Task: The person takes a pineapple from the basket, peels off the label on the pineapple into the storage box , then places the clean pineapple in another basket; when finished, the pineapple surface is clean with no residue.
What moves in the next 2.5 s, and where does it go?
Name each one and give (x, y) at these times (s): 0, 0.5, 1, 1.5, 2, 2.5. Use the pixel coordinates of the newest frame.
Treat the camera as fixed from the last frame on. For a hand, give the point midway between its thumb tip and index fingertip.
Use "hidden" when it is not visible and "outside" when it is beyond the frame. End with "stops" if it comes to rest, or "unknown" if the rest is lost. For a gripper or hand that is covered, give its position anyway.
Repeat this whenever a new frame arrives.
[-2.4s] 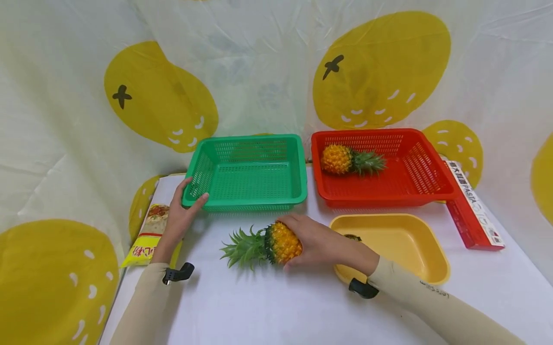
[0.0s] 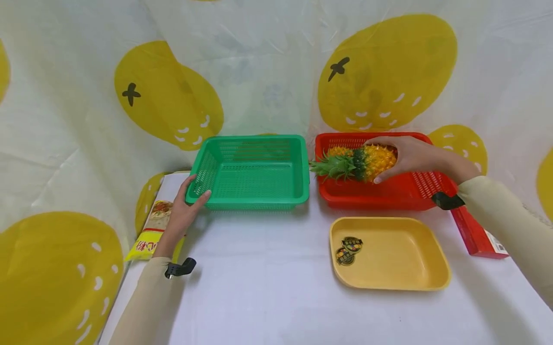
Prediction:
small pineapple with green leaves: (364, 164) (371, 165) (376, 172) (375, 175) (372, 185) (373, 184)
right hand: (377, 163) (384, 163) (389, 171) (388, 175) (386, 185) (387, 183)

